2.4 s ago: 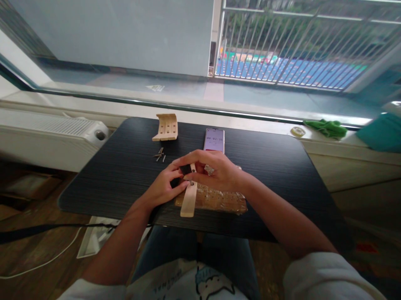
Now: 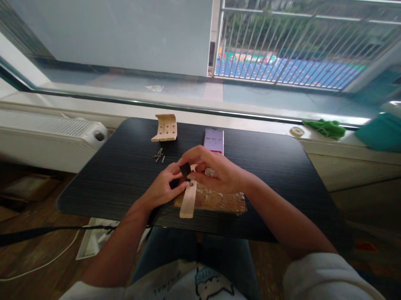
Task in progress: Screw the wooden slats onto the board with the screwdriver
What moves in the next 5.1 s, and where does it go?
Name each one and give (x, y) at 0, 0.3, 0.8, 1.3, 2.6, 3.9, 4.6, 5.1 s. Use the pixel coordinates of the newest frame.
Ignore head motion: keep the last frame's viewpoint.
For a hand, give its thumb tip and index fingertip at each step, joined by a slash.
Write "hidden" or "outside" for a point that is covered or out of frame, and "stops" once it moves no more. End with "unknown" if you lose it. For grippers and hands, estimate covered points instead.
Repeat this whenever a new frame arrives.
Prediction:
right hand: (190, 175)/(176, 165) (189, 174)/(169, 171) (186, 178)/(173, 167) (185, 179)/(177, 165) (183, 179)/(175, 168) (189, 173)/(170, 159) (185, 178)/(174, 166) (184, 179)/(177, 166)

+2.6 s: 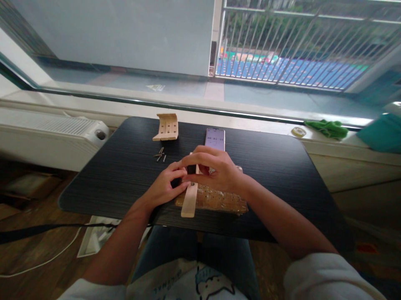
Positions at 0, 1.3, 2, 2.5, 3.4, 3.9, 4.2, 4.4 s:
right hand: (185, 178)/(177, 167) (190, 172)/(172, 158) (187, 177)/(175, 165) (186, 178)/(179, 165) (186, 177)/(182, 164) (186, 179)/(179, 165) (190, 174)/(176, 164) (191, 172)/(177, 163)

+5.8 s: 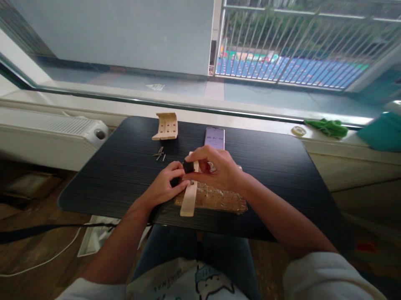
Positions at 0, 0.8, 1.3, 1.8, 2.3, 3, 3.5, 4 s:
left hand: (189, 181)/(186, 184) (189, 181)/(187, 181) (188, 181)/(191, 177) (189, 181)/(193, 176) (189, 181)/(192, 178) (190, 181)/(192, 176) (189, 182)/(192, 179) (189, 182)/(188, 182)
right hand: (185, 177)/(185, 162) (186, 177)/(181, 164) (190, 170)/(175, 161) (191, 169)/(177, 162) (189, 172)/(178, 161) (185, 177)/(179, 164) (184, 177)/(181, 167) (182, 176)/(183, 166)

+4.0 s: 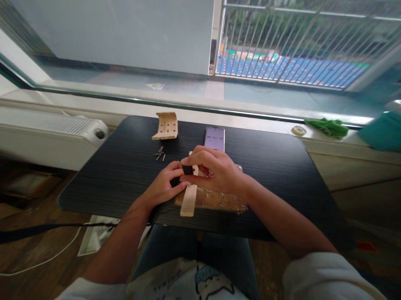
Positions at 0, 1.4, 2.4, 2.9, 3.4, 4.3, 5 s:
right hand: (182, 176)/(183, 166) (188, 171)/(174, 165) (186, 175)/(171, 168) (185, 178)/(176, 167) (183, 177)/(182, 164) (185, 175)/(179, 165) (189, 175)/(176, 169)

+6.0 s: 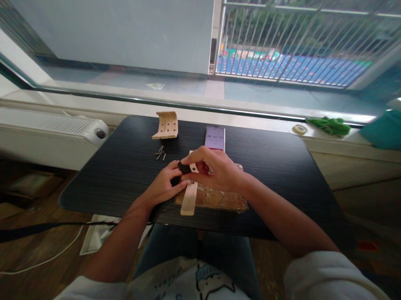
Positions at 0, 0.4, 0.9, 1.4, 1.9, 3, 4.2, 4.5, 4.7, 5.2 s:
right hand: (184, 175)/(180, 164) (183, 176)/(185, 166) (182, 178)/(181, 168) (188, 174)/(176, 168) (188, 172)/(175, 166) (183, 180)/(178, 163) (190, 173)/(175, 168) (189, 174)/(175, 166) (186, 176)/(173, 166) (183, 180)/(173, 168)

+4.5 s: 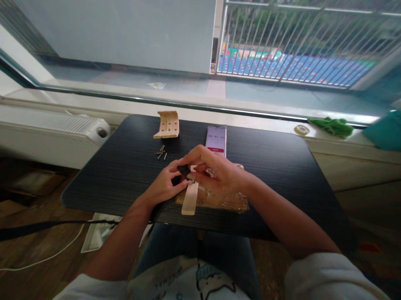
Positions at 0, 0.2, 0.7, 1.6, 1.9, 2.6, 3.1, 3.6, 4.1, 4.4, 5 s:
right hand: (190, 174)/(177, 166) (188, 175)/(174, 166) (185, 180)/(174, 167) (183, 176)/(184, 160) (183, 175)/(184, 163) (190, 175)/(176, 165) (191, 172)/(177, 163) (190, 173)/(173, 165) (188, 176)/(176, 164) (187, 177)/(178, 163) (187, 175)/(182, 161)

